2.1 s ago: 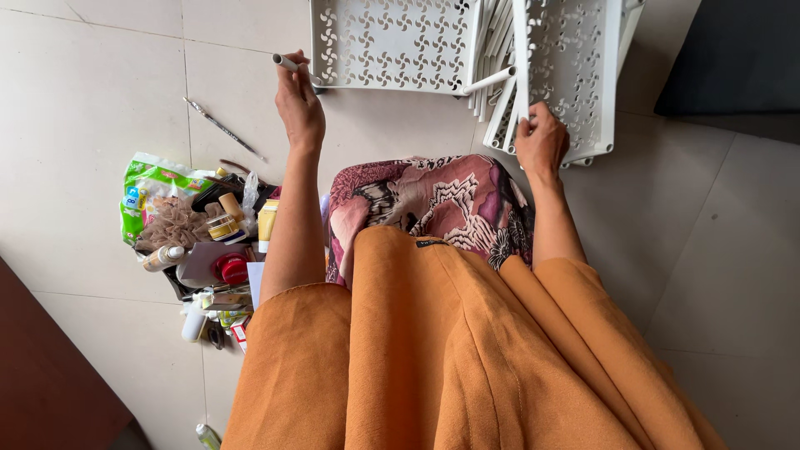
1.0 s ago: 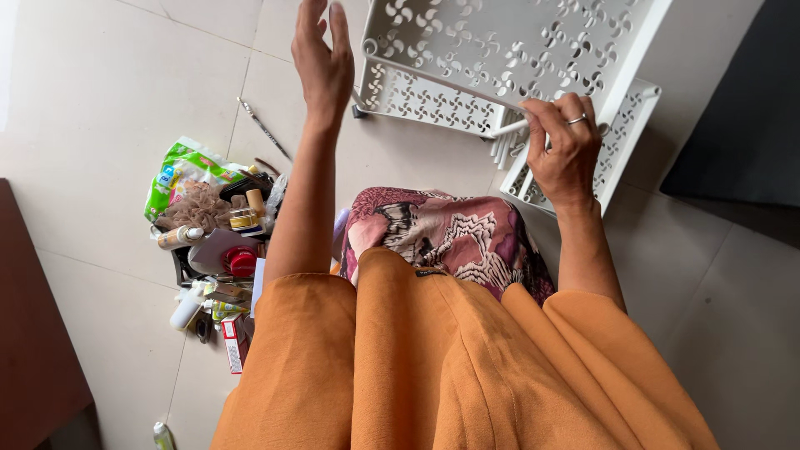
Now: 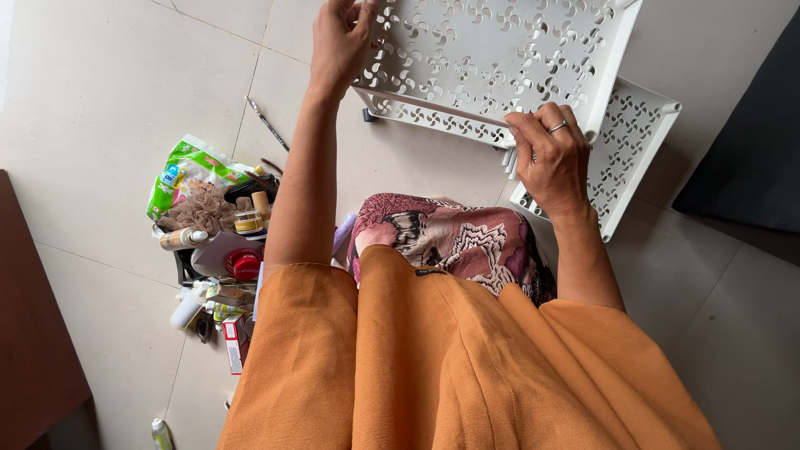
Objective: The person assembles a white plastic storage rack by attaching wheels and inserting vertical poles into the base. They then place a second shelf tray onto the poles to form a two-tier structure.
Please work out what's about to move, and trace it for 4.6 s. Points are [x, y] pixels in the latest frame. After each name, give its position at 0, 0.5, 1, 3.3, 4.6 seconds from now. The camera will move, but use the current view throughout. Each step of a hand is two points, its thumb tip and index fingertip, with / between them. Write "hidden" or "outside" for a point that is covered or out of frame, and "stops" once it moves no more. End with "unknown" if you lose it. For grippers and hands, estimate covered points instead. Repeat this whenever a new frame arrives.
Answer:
white perforated shelf tray: [494, 53] [490, 59] [485, 66] [476, 73] [454, 69]
left hand: outside [371, 6]/[373, 6] [326, 75]/[356, 76] [526, 151]/[539, 106] [527, 135]/[528, 127]
right hand: [512, 127]/[510, 118] [508, 131]/[506, 121] [508, 128]/[504, 118] [659, 41]/[647, 50] [523, 135]/[524, 134]

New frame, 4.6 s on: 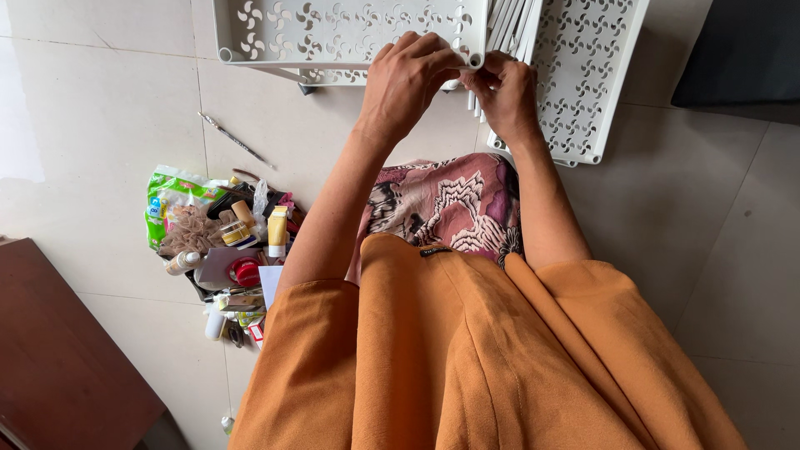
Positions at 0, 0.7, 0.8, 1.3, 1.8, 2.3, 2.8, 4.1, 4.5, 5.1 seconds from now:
white perforated shelf tray: [350, 22] [352, 26] [350, 25] [349, 25] [337, 29] [324, 25] [321, 34] [333, 39] [334, 39] [333, 32]
white wheeled rack base with upright poles: [340, 76] [340, 76] [340, 76] [340, 76] [340, 76] [335, 73] [333, 83] hidden hidden [351, 108]
left hand: [458, 73]/[458, 63] [456, 80]/[456, 70] [455, 80]/[455, 68] [451, 87]/[451, 75] [469, 90]/[472, 63] [427, 81]/[432, 33] [476, 33]/outside [425, 47]/[421, 30] [428, 55]/[424, 37] [470, 24]/outside
right hand: [461, 72]/[463, 70] [459, 76]/[462, 75] [459, 77]/[461, 73] [455, 84]/[461, 83] [451, 89]/[451, 93] [423, 98]/[423, 95] [431, 99]/[435, 95] [431, 56]/[431, 49] [427, 55]/[425, 50] [417, 85]/[429, 51]

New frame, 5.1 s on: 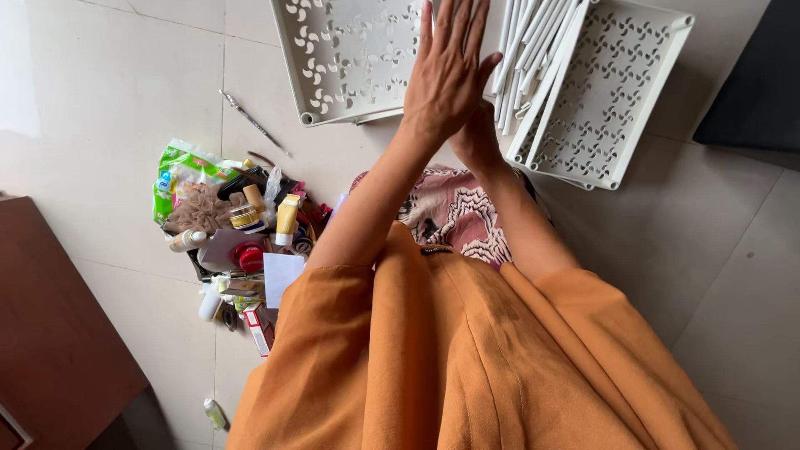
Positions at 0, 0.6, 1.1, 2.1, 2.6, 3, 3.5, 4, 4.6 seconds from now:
white perforated shelf tray: [369, 44] outside outside [368, 2] [372, 6] [371, 10] [370, 15] [402, 20] [405, 26]
white wheeled rack base with upright poles: [375, 117] [403, 59] [379, 73] [370, 97] stops
left hand: [502, 54]/outside [410, 108]/[432, 59] [311, 17]/outside outside outside unknown
right hand: [438, 104]/[455, 73] [475, 87]/[456, 79] outside outside outside unknown

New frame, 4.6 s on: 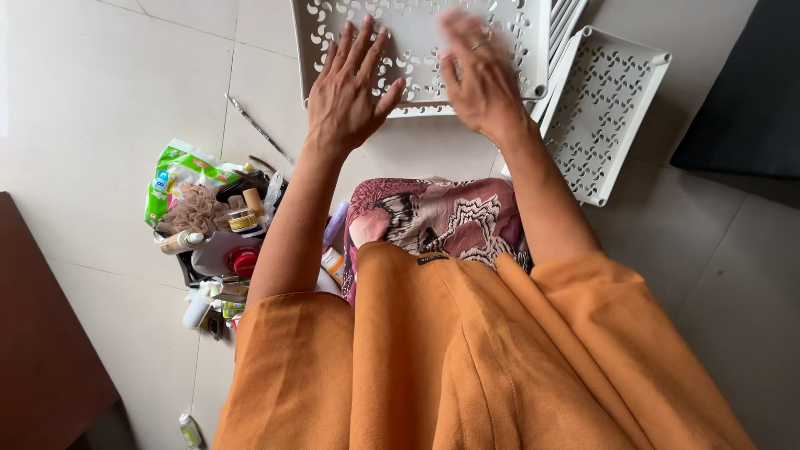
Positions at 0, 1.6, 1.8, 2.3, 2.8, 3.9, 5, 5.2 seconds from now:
white wheeled rack base with upright poles: [419, 110] [419, 117] [421, 112] [420, 117] [362, 126] [393, 118] [447, 137] [451, 140]
left hand: [404, 76]/[380, 24] [348, 23]/outside [342, 84]/[316, 59] [324, 84]/[330, 104] [438, 122]/[429, 134] [315, 122]/[297, 107] [378, 157]/[365, 144] [382, 173]/[365, 146]
right hand: [448, 55]/[451, 13] [515, 69]/[510, 102] [524, 82]/[504, 90] [522, 73]/[505, 109] [473, 75]/[455, 87] [495, 27]/[497, 36] [337, 79]/[349, 112] [335, 84]/[344, 116]

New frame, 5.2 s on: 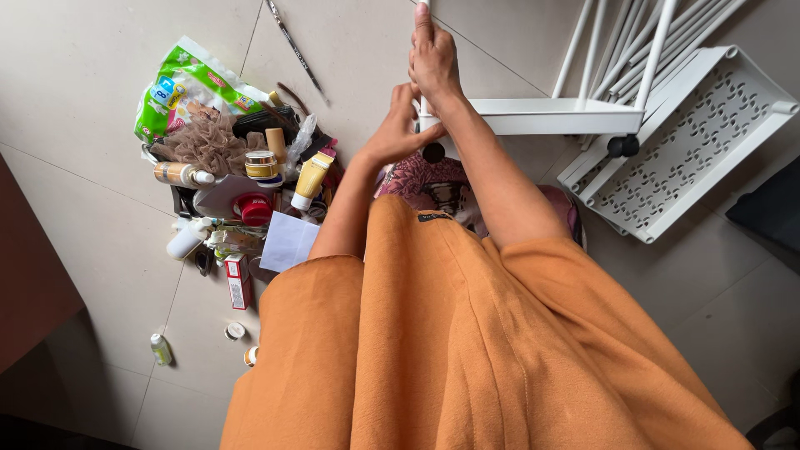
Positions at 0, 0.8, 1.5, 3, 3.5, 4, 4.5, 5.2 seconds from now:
white wheeled rack base with upright poles: [531, 116] [471, 36] [374, 58] outside [442, 19] [458, 30] [472, 34] [466, 45]
left hand: [440, 131]/[424, 90] [351, 85]/[360, 78] [308, 61]/[306, 54] [466, 71]/[486, 46] [482, 70]/[502, 57] [365, 13]/outside [395, 39]/[355, 24] [393, 56]/[364, 43]
right hand: [423, 6]/[418, 50] [432, 70]/[425, 104] outside outside/[596, 21] outside/[592, 27] outside outside [483, 58]/[495, 46]

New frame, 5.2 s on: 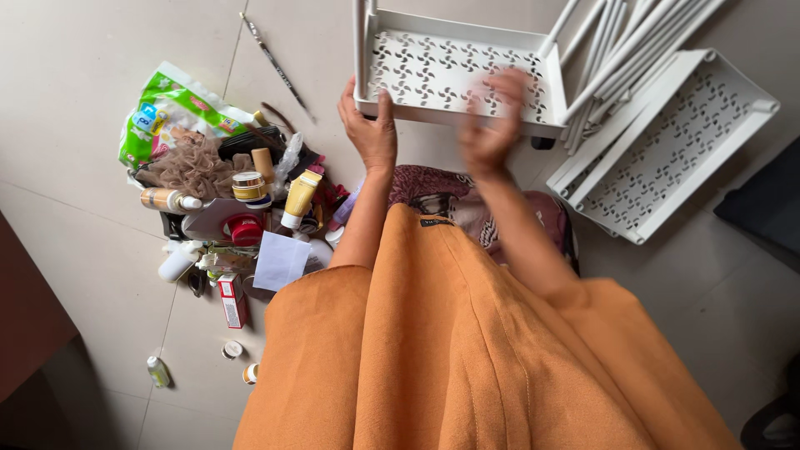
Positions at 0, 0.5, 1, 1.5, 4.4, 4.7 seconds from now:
white perforated shelf tray: hidden hidden [410, 43] [446, 44] [499, 9] [499, 13]
white wheeled rack base with upright poles: [456, 75] [457, 71] [429, 85] hidden [439, 49] [437, 49]
white plastic pole: [570, 48] [570, 48] [570, 48] [560, 98] hidden outside
left hand: [386, 90]/[357, 78] [374, 97]/[341, 88] [411, 133]/[402, 118] [441, 129]/[443, 119] [546, 86]/[542, 79] [550, 84]/[546, 79]
right hand: [475, 94]/[486, 83] [577, 76]/[580, 74] [588, 23]/[591, 25] [528, 114]/[538, 112] unknown

